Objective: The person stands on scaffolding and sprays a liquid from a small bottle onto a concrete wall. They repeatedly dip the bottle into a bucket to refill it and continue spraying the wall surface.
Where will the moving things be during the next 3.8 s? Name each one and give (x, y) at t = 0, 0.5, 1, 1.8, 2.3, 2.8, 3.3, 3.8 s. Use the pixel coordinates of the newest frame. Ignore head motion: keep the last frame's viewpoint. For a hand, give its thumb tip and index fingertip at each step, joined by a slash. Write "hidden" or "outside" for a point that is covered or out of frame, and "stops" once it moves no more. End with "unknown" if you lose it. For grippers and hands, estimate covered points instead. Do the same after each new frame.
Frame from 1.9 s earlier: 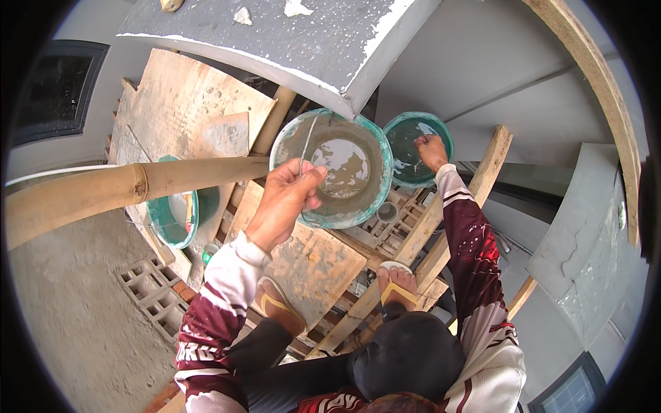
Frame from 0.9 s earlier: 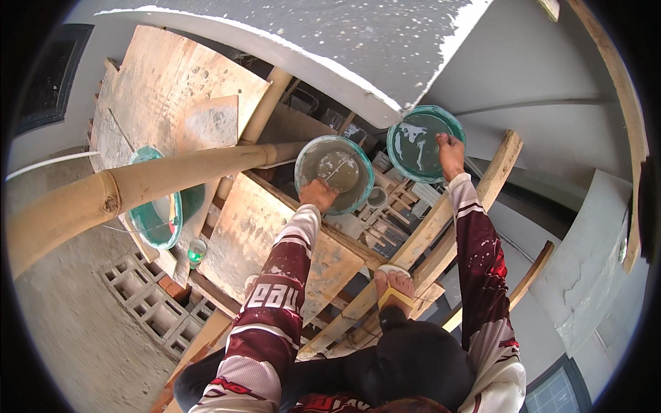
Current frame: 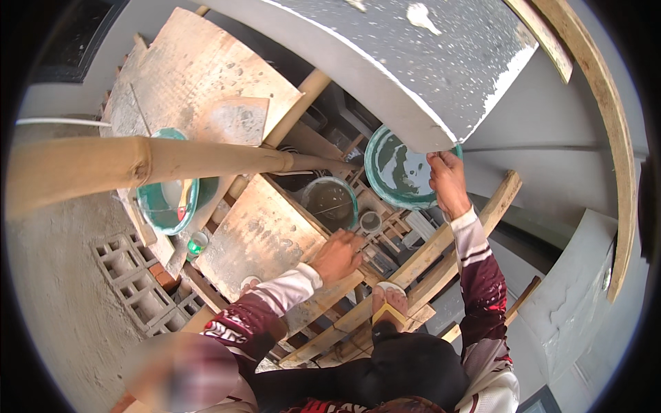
green bucket of water: (411, 166) (374, 211) (275, 302) (221, 285) (216, 280) stops
small cut plastic bottle with green label: (195, 246) (195, 246) (195, 246) (195, 246) (195, 246) (195, 246) (195, 246) (161, 287)
left hand: (360, 256)/(362, 238) (263, 318)/(265, 297) (203, 396)/(196, 372) outside outside/(244, 412) outside/(235, 412) outside/(232, 412) outside/(238, 410)
right hand: (431, 156)/(426, 152) (411, 208)/(405, 187) (265, 347)/(273, 310) (216, 324)/(219, 311) (176, 285)/(160, 264) (198, 195)/(210, 170) (197, 251)/(211, 247) (161, 292)/(170, 288)

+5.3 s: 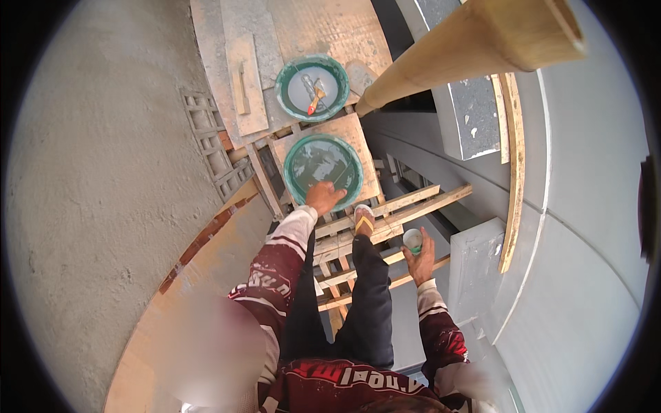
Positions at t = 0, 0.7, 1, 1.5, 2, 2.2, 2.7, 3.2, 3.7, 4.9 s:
green bucket of water: (322, 171) (309, 306) (304, 344) (286, 370) (283, 380) (284, 380) (293, 387) (272, 389) (283, 401) outside
small cut plastic bottle with green label: (413, 243) (371, 271) (349, 284) (308, 307) (298, 337) (294, 349) (285, 376) (267, 385) outside (286, 372)
left hand: (345, 193)/(330, 195) (344, 327)/(341, 305) (329, 377)/(327, 347) (303, 397)/(307, 376) (282, 400)/(294, 389) (278, 398)/(293, 389) (274, 404)/(285, 385) (254, 404)/(266, 393) outside/(271, 406) outside
right hand: (403, 250)/(423, 228) (322, 274)/(312, 258) (322, 297)/(308, 284) (327, 309)/(310, 298) (316, 343)/(286, 337) (310, 352)/(276, 352) (299, 379)/(267, 369) (282, 389)/(251, 377) outside (287, 372)/(277, 371)

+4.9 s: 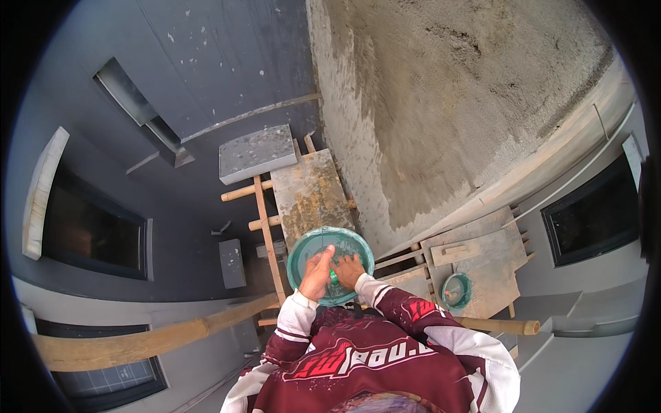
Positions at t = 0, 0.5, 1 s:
green bucket of water: (329, 265) (319, 267) (295, 258)
small cut plastic bottle with green label: (337, 275) (350, 256) (376, 65)
left hand: (332, 245)/(332, 259) (320, 245)/(325, 256) (303, 235)/(307, 246)
right hand: (339, 276)/(333, 265) (346, 267)/(352, 249) (368, 56)/(372, 65)

